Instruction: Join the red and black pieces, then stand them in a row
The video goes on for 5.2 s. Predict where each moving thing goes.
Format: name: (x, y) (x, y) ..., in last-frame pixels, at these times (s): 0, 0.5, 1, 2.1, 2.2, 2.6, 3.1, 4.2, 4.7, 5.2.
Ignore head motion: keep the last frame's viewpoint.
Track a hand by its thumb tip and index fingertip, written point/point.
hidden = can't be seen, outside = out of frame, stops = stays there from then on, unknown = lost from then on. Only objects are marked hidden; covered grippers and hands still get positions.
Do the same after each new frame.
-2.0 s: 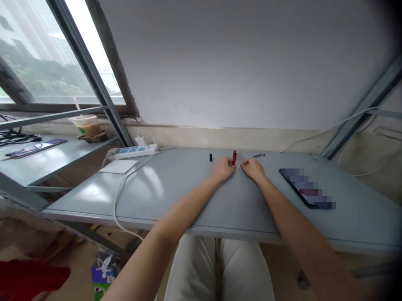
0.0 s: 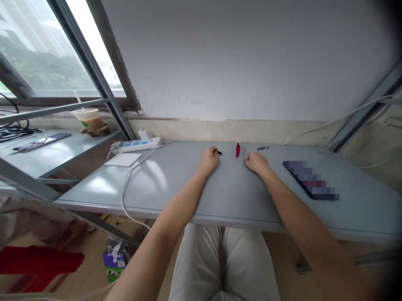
small black piece: (219, 153) (228, 153) (226, 153) (230, 158) (232, 160) (237, 159) (236, 155) (230, 154) (226, 158) (226, 158)
left hand: (216, 152)/(218, 150) (224, 154)/(227, 151) (222, 153)/(225, 150) (229, 155)/(227, 158) (231, 157)/(230, 159) (237, 155)/(234, 157) (239, 160)/(236, 159) (228, 154)/(226, 154) (222, 157)/(220, 157) unknown
right hand: (244, 159)/(246, 160) (233, 152)/(235, 161) (232, 153)/(234, 158) (244, 160)/(245, 160) (243, 160)/(246, 161) (242, 160)/(245, 161) (243, 160)/(245, 161) (244, 159)/(246, 159) (240, 162)/(239, 161) (239, 163)/(239, 161)

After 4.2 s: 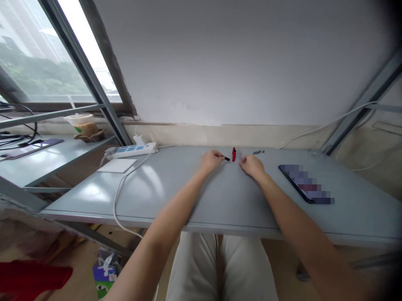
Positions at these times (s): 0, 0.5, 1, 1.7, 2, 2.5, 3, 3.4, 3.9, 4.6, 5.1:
small black piece: (227, 159) (222, 163) (222, 162) (223, 162) (220, 162) (203, 155) stops
small red piece: (234, 158) (234, 158) (234, 158) (234, 158) (234, 158) (234, 158) (234, 158) (234, 158) (231, 160) (226, 163) (228, 163)
right hand: (241, 163)/(242, 164) (236, 167)/(236, 165) (236, 167)/(236, 165) (228, 167)/(226, 161) (223, 166)/(222, 162) (230, 164)/(226, 162) (239, 162)/(238, 164) (242, 163)/(245, 162) (239, 161)/(242, 161) (240, 161)/(241, 161) (242, 164)/(240, 162)

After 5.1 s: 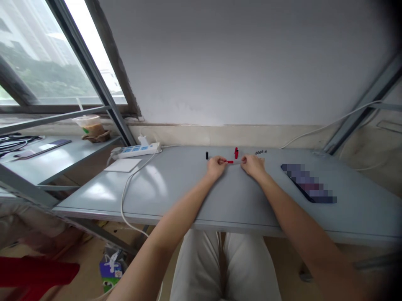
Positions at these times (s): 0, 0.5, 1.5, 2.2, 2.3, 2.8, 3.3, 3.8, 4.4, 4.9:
small red piece: (230, 162) (230, 161) (230, 161) (223, 158) (219, 156) (214, 155) stops
small red piece: (236, 156) (236, 156) (236, 156) (236, 156) (236, 156) (236, 156) hidden hidden (234, 158) (228, 162)
left hand: (227, 163)/(227, 163) (227, 163)/(227, 162) (228, 163)/(226, 162) (210, 160)/(205, 157) (210, 160)/(206, 158) (211, 161)/(209, 162) (212, 157)/(205, 148) (235, 167)/(235, 152) (232, 158)/(231, 159) (224, 164)/(224, 165)
right hand: (244, 163)/(242, 162) (243, 163)/(241, 162) (234, 164)/(233, 162) (223, 163)/(223, 163) (220, 162)/(220, 162) (215, 160)/(215, 161) (227, 163)/(227, 161) (241, 166)/(241, 161) (239, 165)/(239, 160) (238, 165)/(236, 163)

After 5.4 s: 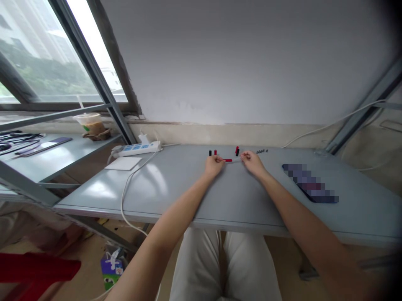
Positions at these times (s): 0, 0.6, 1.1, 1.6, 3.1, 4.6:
small red piece: (229, 161) (231, 160) (230, 158) (229, 157) (220, 152) (220, 152)
small black piece: (237, 153) (237, 153) (237, 153) (237, 153) hidden (231, 164)
left hand: (224, 162)/(224, 163) (229, 162)/(229, 163) (226, 157)/(226, 159) (221, 152)/(223, 153) (234, 164)/(238, 150) (228, 161)/(227, 161)
right hand: (241, 155)/(241, 157) (236, 156)/(237, 159) (233, 161)/(234, 160) (231, 162)/(231, 160) (245, 157)/(244, 157) (238, 160)/(238, 157)

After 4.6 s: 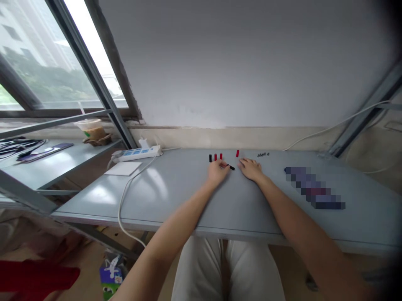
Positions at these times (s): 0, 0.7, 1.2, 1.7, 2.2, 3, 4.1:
small black piece: (232, 168) (228, 162) (229, 161) (231, 164) (228, 162) (228, 156) (227, 157)
left hand: (229, 165)/(228, 166) (225, 162)/(224, 164) (225, 162)/(226, 165) (229, 165)/(228, 168) (224, 159)/(224, 161) (214, 157)/(217, 158) (231, 169)/(233, 172)
right hand: (239, 164)/(239, 160) (243, 155)/(241, 157) (242, 157)/(242, 160) (236, 161)/(235, 164) (231, 167)/(230, 164) (228, 163)/(228, 161) (236, 158)/(240, 157)

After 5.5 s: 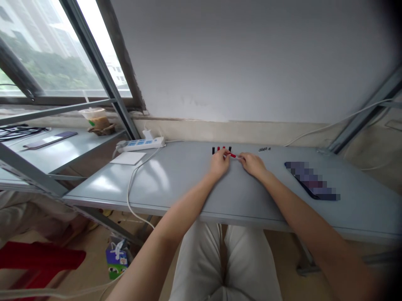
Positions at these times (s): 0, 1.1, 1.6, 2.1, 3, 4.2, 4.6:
left hand: (229, 155)/(232, 154) (232, 158)/(233, 156) (232, 163)/(233, 162) (224, 161)/(225, 163) (234, 167)/(234, 162) stops

